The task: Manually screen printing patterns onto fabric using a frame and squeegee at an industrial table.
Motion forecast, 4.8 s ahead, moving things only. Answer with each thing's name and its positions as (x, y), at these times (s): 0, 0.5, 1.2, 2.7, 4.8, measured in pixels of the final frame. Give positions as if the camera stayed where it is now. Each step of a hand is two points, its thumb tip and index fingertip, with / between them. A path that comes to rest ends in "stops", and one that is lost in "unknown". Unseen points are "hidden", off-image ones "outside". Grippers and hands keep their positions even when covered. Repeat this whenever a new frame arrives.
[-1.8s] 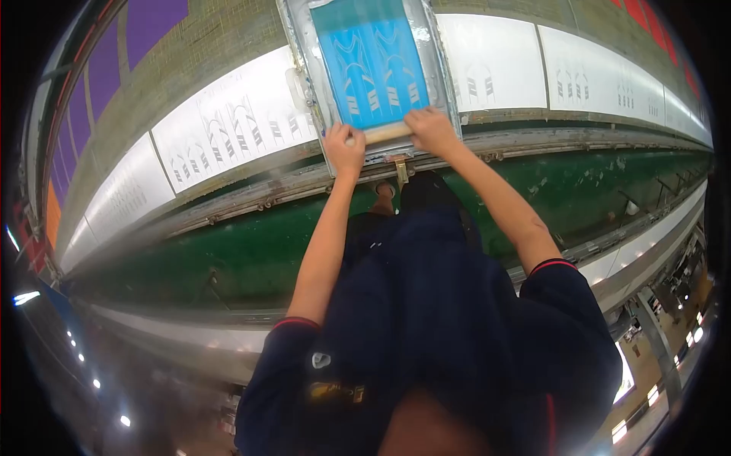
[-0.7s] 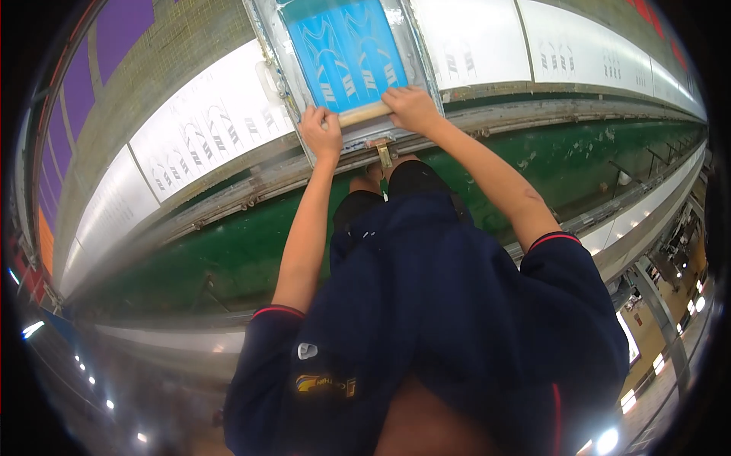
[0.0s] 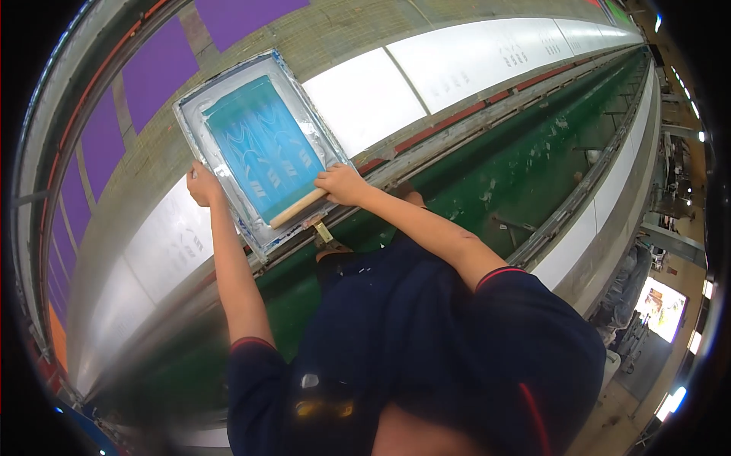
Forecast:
metal printing frame with turquoise mesh: (263, 148) (408, 54) (450, 44) (454, 57) (519, 35)
wooden-handled squeegee: (300, 205) (446, 122) (489, 117) (489, 117) (545, 87)
left hand: (198, 161)/(198, 164) (345, 55)/(347, 60) (394, 52)/(393, 58) (472, 111)/(466, 120) (489, 33)/(483, 34)
right hand: (329, 197)/(322, 187) (473, 118)/(466, 106) (509, 110)/(505, 102) (502, 109)/(496, 102) (559, 86)/(557, 80)

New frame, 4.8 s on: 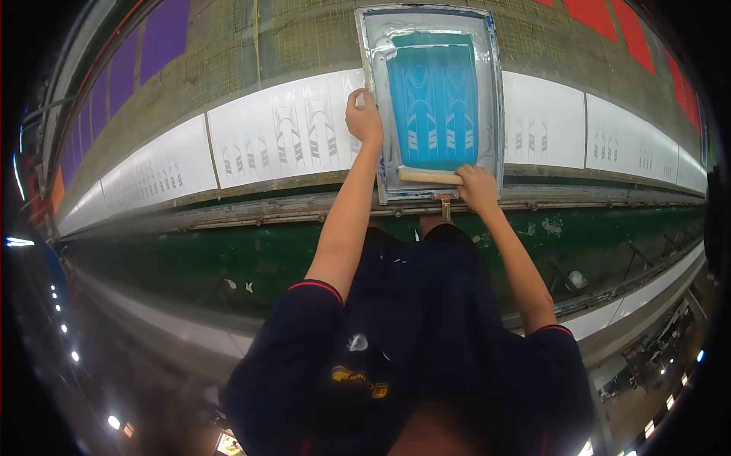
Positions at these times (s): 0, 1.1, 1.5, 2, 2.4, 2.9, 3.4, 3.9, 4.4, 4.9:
metal printing frame with turquoise mesh: (432, 100) (449, 105) (446, 115) (446, 115) (446, 115) (446, 115) (442, 119) (535, 112) (613, 128) (635, 79)
wooden-handled squeegee: (433, 177) (431, 36) (437, 55) (450, 189) (427, 49) (442, 173) (431, 188) (525, 181) (606, 188) (635, 122)
left hand: (367, 93)/(366, 91) (382, 74)/(374, 78) (410, 44)/(406, 50) (422, 178)/(419, 181) (395, 34)/(387, 38) (416, 163)/(412, 166) (364, 106)/(358, 98) (480, 76)/(476, 74) (601, 95)/(589, 90) (622, 53)/(614, 52)
right hand: (461, 184)/(459, 175) (460, 40)/(458, 31) (462, 63)/(461, 54) (473, 189)/(473, 180) (452, 48)/(454, 41) (467, 173)/(465, 164) (461, 194)/(459, 184) (544, 184)/(545, 173) (615, 194)/(618, 185) (638, 135)/(639, 126)

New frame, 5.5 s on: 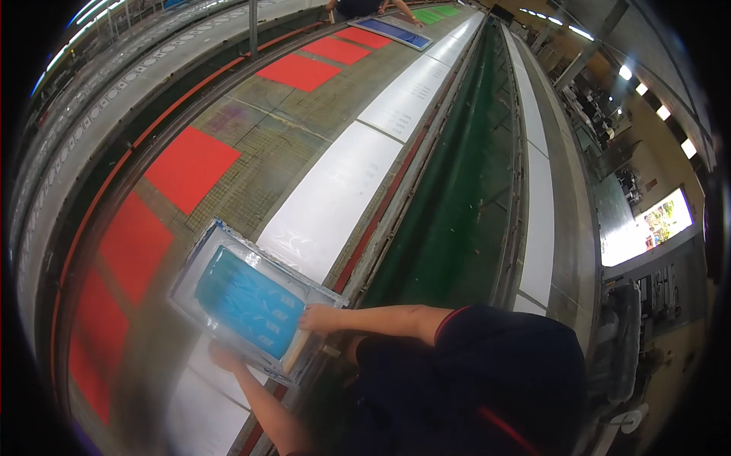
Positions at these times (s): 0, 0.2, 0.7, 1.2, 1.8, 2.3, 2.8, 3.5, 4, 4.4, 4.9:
metal printing frame with turquoise mesh: (254, 302) (253, 304) (252, 311) (252, 318) (252, 318) (252, 318) (252, 318) (256, 324) (280, 270) (306, 232) (312, 227)
wooden-handled squeegee: (296, 344) (298, 342) (206, 285) (194, 281) (261, 327) (261, 335) (228, 313) (299, 367) (323, 315) (356, 273) (375, 271)
left hand: (215, 339)/(214, 338) (213, 340)/(211, 337) (219, 351)/(217, 345) (174, 300)/(181, 304) (244, 338)/(246, 344) (242, 346)/(246, 350) (213, 325)/(216, 327) (228, 375)/(222, 373) (234, 310)/(232, 311) (268, 276)/(267, 277) (272, 268)/(270, 268)
right hand: (316, 332)/(306, 328) (317, 329)/(308, 325) (223, 272)/(217, 267) (207, 267)/(202, 261) (275, 314)/(269, 309) (274, 320)/(268, 315) (241, 302)/(235, 295) (318, 352)/(308, 347) (344, 302)/(335, 296) (373, 257)/(366, 253) (390, 253)/(382, 248)

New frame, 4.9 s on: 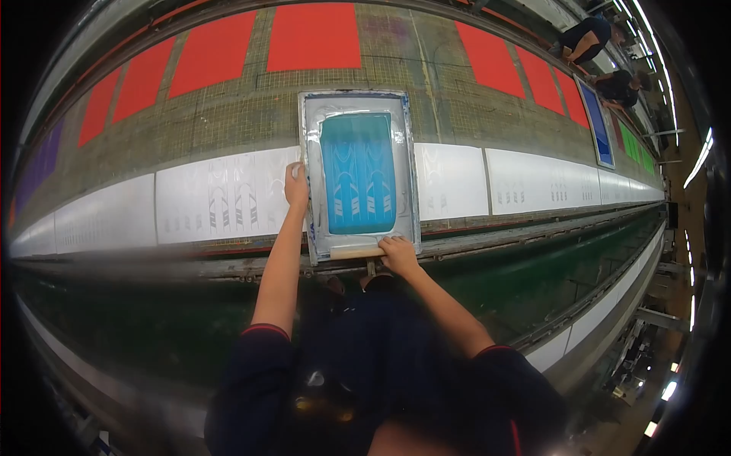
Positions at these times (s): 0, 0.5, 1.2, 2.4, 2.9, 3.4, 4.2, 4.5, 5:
metal printing frame with turquoise mesh: (359, 173) (357, 176) (356, 177) (356, 177) (356, 177) (363, 174) (491, 168) (517, 171) (520, 165)
wooden-handled squeegee: (359, 252) (351, 126) (350, 115) (345, 123) (361, 243) (352, 233) (487, 222) (512, 217) (517, 214)
left hand: (300, 165)/(300, 164) (298, 173)/(300, 169) (334, 108)/(326, 115) (325, 118)/(321, 123) (340, 236)/(335, 238) (292, 161)/(286, 157) (455, 149)/(448, 149) (493, 145)/(483, 146) (491, 148)/(483, 149)
right hand: (383, 255)/(382, 246) (370, 135)/(373, 127) (365, 121)/(369, 116) (362, 130)/(365, 123) (382, 245)/(382, 237) (375, 243)/(376, 233) (499, 229)/(499, 223) (521, 225)/(523, 218) (529, 221)/(529, 214)

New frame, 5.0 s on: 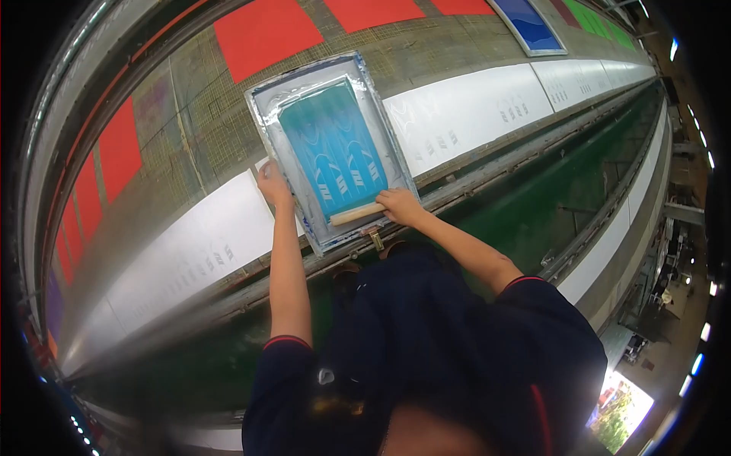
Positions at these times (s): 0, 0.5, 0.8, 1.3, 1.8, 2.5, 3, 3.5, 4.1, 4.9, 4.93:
metal printing frame with turquoise mesh: (332, 148) (334, 147) (335, 150) (336, 153) (335, 148) (335, 148) (335, 148) (335, 148) (338, 153) (431, 106) (433, 105)
wooden-handled squeegee: (359, 212) (366, 222) (357, 203) (302, 105) (312, 106) (350, 190) (315, 128) (361, 217) (360, 213) (455, 166) (457, 165)
left hand: (273, 160)/(273, 161) (284, 164)/(285, 162) (289, 167)/(284, 162) (279, 167)/(284, 170) (291, 108)/(289, 114) (326, 189)/(324, 195) (292, 130)/(294, 135) (339, 219)/(338, 221) (282, 168)/(277, 165) (382, 116)/(381, 115) (384, 116)/(385, 115)
right hand: (387, 211)/(382, 203) (391, 214)/(384, 208) (384, 193)/(374, 185) (323, 97)/(320, 92) (329, 102)/(323, 95) (372, 181)/(366, 174) (336, 123)/(334, 118) (386, 211)/(378, 203) (386, 209)/(381, 200) (474, 163)/(472, 155) (476, 162)/(474, 154)

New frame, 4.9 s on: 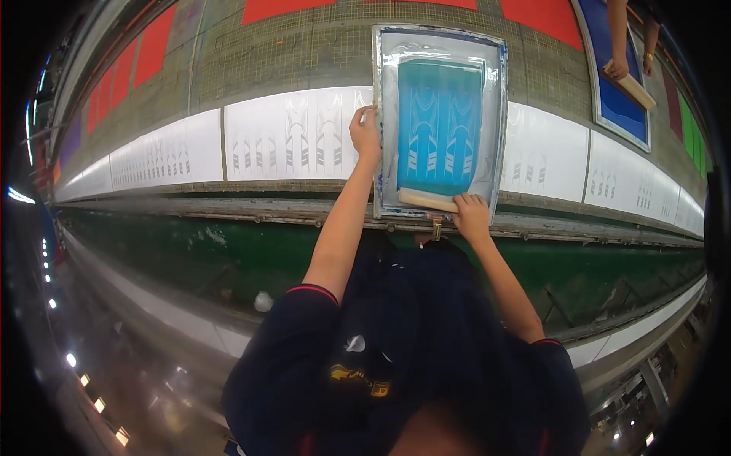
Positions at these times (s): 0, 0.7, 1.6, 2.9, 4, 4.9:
metal printing frame with turquoise mesh: (439, 123) (456, 125) (497, 117) (497, 117) (497, 117) (527, 109)
wooden-handled squeegee: (431, 201) (448, 204) (442, 49) (484, 49) (514, 46) (534, 41)
left hand: (373, 111)/(377, 109) (397, 110)/(397, 103) (418, 41)/(408, 48) (466, 36)/(457, 42) (498, 29)/(489, 32) (490, 76)/(487, 80)
right hand: (455, 210)/(457, 201) (475, 211)/(476, 200) (469, 58)/(470, 51) (501, 59)/(503, 51) (527, 57)/(532, 52) (550, 52)/(552, 48)

